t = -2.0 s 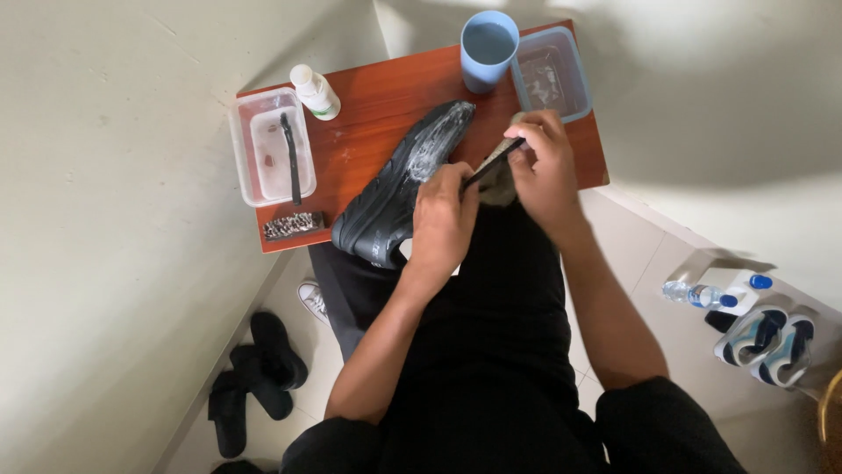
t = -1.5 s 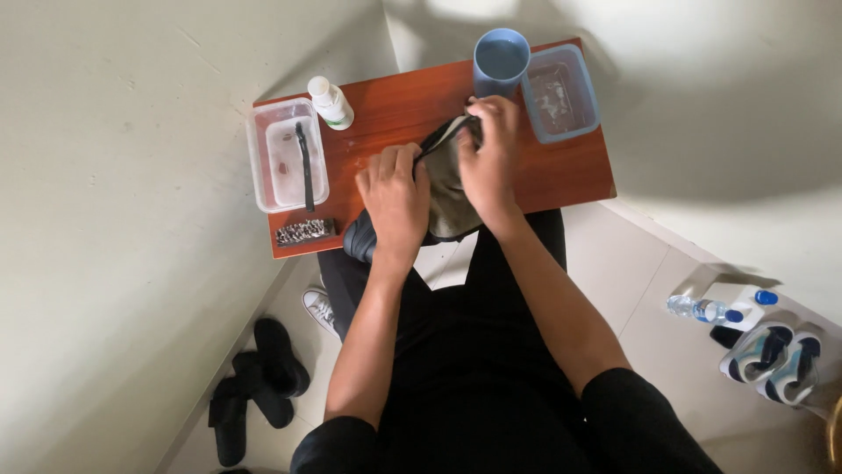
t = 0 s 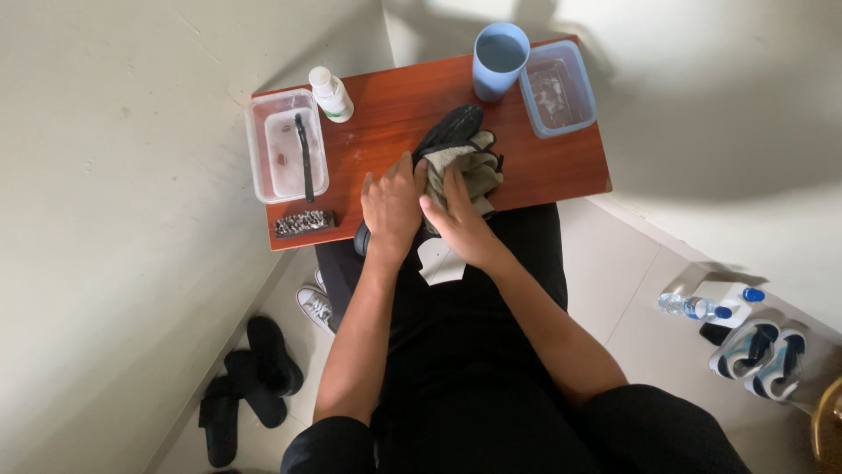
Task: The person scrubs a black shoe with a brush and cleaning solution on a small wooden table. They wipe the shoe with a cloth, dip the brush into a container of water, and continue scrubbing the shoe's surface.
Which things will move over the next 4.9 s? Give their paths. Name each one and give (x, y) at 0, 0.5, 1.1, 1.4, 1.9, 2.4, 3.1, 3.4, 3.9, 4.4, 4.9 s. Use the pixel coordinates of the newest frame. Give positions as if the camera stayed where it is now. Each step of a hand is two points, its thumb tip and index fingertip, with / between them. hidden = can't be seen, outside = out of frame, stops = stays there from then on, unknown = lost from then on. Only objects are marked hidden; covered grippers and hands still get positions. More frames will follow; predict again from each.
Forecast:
black sneaker: (432, 155) (429, 146) (429, 153) (429, 174) (432, 183) (430, 185) (433, 181) (436, 181) (433, 190) (434, 177) (436, 181)
olive cloth with black trim: (466, 176) (445, 186) (452, 190) (481, 185) (470, 216) (467, 217) (489, 182) (491, 178) (459, 151) (478, 131) (468, 140)
right hand: (420, 201)/(448, 167) (462, 127)/(477, 100) (478, 146)/(460, 141) (509, 121)/(524, 119) (445, 160)/(447, 161) (454, 169)/(439, 163) (513, 169)/(509, 144) (505, 183)/(486, 178) (458, 150)/(472, 131) (480, 129)/(490, 126) (455, 145)/(471, 141)

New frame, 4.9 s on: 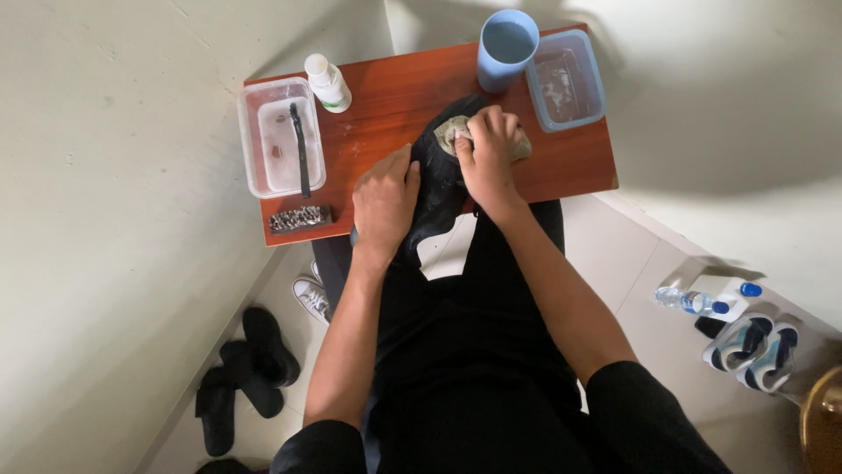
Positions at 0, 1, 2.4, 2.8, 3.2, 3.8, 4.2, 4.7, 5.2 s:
black sneaker: (433, 178) (389, 201) stops
olive cloth with black trim: (467, 134) (520, 165) (565, 150) stops
dark scrubbing brush: (300, 219) (300, 219) (304, 226) (310, 242) (274, 236) (259, 136) (275, 147) (258, 113) (282, 149)
left hand: (413, 164)/(409, 146) (483, 189)/(481, 167) (304, 252)/(274, 218) (313, 268)/(296, 241) (301, 259)/(282, 234) (281, 201)/(264, 188) (282, 196)/(268, 190) (281, 197)/(269, 191) (281, 195)/(248, 174)
right hand: (453, 139)/(469, 135) (520, 181)/(528, 178) (336, 233)/(330, 204) (340, 241)/(332, 212) (270, 264)/(276, 193) (269, 146)/(267, 121) (275, 148)/(283, 135) (247, 112)/(265, 99) (279, 151)/(286, 138)

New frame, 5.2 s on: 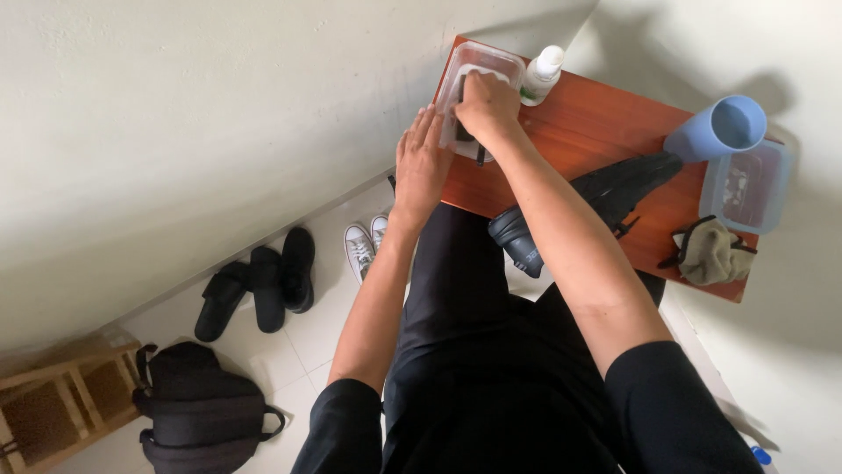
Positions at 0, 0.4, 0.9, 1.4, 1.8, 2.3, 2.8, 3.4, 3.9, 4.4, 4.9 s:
dark scrubbing brush: (464, 108) (462, 105) (470, 100) (480, 90) (495, 93) (505, 93) (508, 90) (507, 98) (505, 90) (505, 90) (505, 101)
right hand: (460, 108)/(474, 100) (460, 105)/(473, 94) (470, 98)/(484, 78) (482, 94)/(488, 85) (495, 91)/(499, 85) (513, 83)/(509, 73) (518, 87)/(514, 79) (518, 91)/(521, 82) (522, 88)/(517, 77) (524, 88)/(519, 77) (525, 101)/(521, 89)

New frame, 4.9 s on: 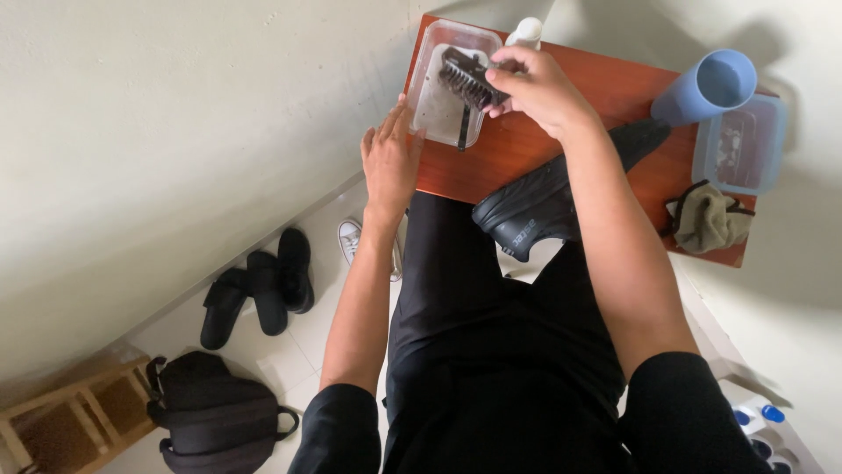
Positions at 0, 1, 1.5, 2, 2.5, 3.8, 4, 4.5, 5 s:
black sneaker: (553, 192) (553, 192) (553, 192) (553, 192) (553, 192) (553, 192) (553, 192) (568, 183) (554, 179)
dark scrubbing brush: (471, 79) (482, 82) (531, 74) (699, 128) (777, 146) (830, 147) outside (671, 181) (600, 186)
left hand: (420, 134)/(406, 101) (417, 137)/(412, 132) (481, 125)/(465, 82) (683, 181)/(685, 137) (721, 232)/(729, 205) (728, 238)/(741, 209) (710, 232)/(726, 200) (569, 221)/(560, 164) (566, 234)/(556, 178)
right hand: (491, 77)/(487, 65) (504, 89)/(496, 74) (536, 103)/(525, 79) (716, 144)/(735, 97) (773, 157)/(787, 139) (814, 169)/(834, 145) (827, 168)/outside (685, 188)/(680, 161) (561, 208)/(588, 175)

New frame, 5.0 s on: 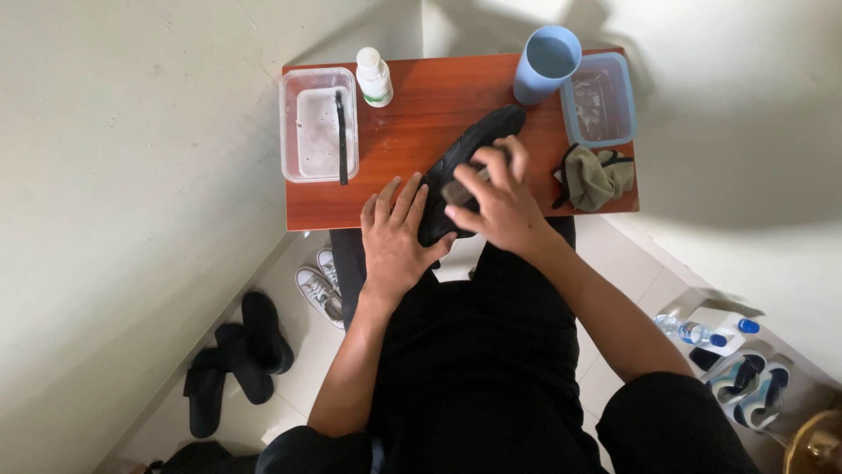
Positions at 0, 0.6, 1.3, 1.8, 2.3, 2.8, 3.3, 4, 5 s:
dark scrubbing brush: (471, 180) (493, 150) (477, 195) (498, 185) (500, 177) (481, 196) (458, 193) (496, 152) (513, 147)
right hand: (445, 210)/(457, 173) (459, 171)/(477, 140) (448, 224)/(463, 191) (472, 207)/(488, 172) (475, 195)/(490, 163) (453, 213)/(473, 182) (427, 215)/(440, 186) (463, 170)/(481, 142) (483, 155)/(505, 133)

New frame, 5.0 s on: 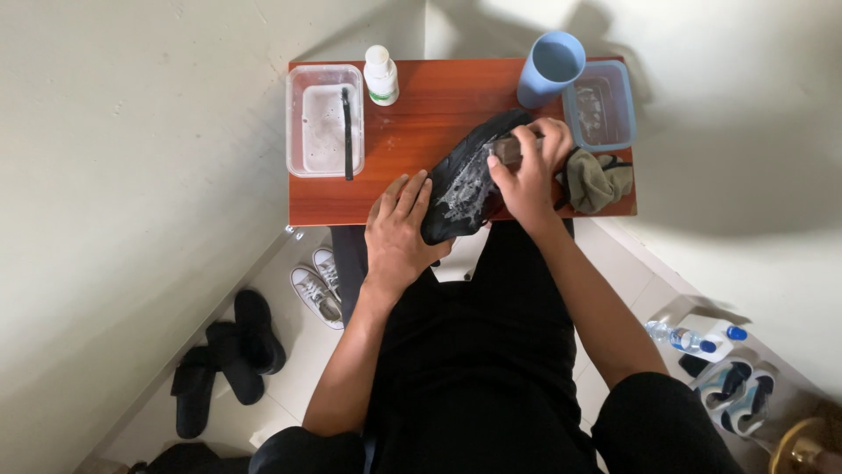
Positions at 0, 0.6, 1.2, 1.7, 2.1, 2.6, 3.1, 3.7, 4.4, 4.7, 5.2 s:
dark scrubbing brush: (517, 147) (505, 180) (485, 193) (489, 167) (485, 154) (493, 167) (504, 172) (493, 192) (476, 172) (470, 175) (468, 179)
right hand: (487, 155)/(510, 133) (479, 198)/(500, 168) (459, 208)/(478, 177) (453, 187)/(472, 157) (453, 175)/(467, 148) (461, 181)/(483, 152) (475, 183)/(497, 158) (463, 205)/(485, 177) (450, 189)/(463, 165) (443, 195)/(454, 169) (439, 195)/(451, 172)

